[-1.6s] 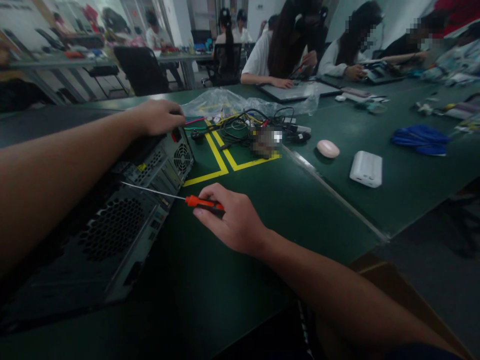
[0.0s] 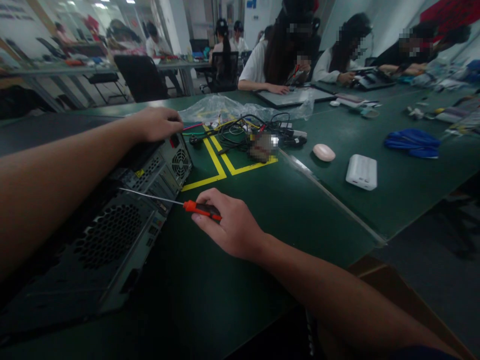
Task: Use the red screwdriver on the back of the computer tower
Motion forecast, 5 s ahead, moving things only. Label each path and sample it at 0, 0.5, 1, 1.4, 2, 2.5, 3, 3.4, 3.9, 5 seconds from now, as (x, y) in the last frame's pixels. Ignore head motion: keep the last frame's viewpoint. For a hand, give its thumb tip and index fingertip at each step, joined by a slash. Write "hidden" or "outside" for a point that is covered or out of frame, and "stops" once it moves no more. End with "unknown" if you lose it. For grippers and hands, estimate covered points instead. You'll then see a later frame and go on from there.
red and black screwdriver: (186, 205) (186, 203) (187, 204) (187, 204) (187, 203) (186, 203) (185, 203) (187, 201) (187, 202) (192, 197)
right hand: (192, 216)/(195, 210) (192, 214)/(194, 209) (189, 218)/(192, 205) (193, 215)/(195, 208) (191, 213)/(195, 207) (191, 213)/(194, 207) (191, 213)/(193, 209) (191, 211)/(193, 206) (189, 209)/(191, 206) (198, 204)/(199, 199)

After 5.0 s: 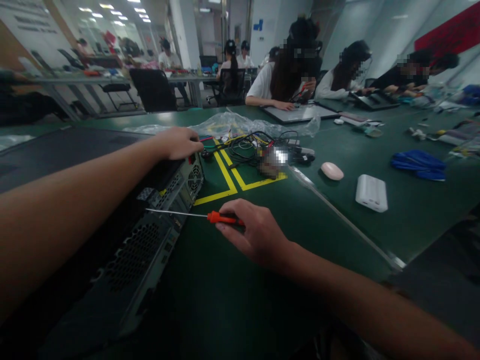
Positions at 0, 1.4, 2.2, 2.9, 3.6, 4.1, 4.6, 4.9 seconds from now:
red and black screwdriver: (209, 217) (206, 224) stops
right hand: (214, 225)/(215, 220) (210, 234)/(217, 227) (208, 235)/(212, 229) (207, 232)/(210, 233) (208, 239)/(215, 231) (208, 238)/(214, 231) (208, 231)/(210, 233) (206, 240)/(210, 229)

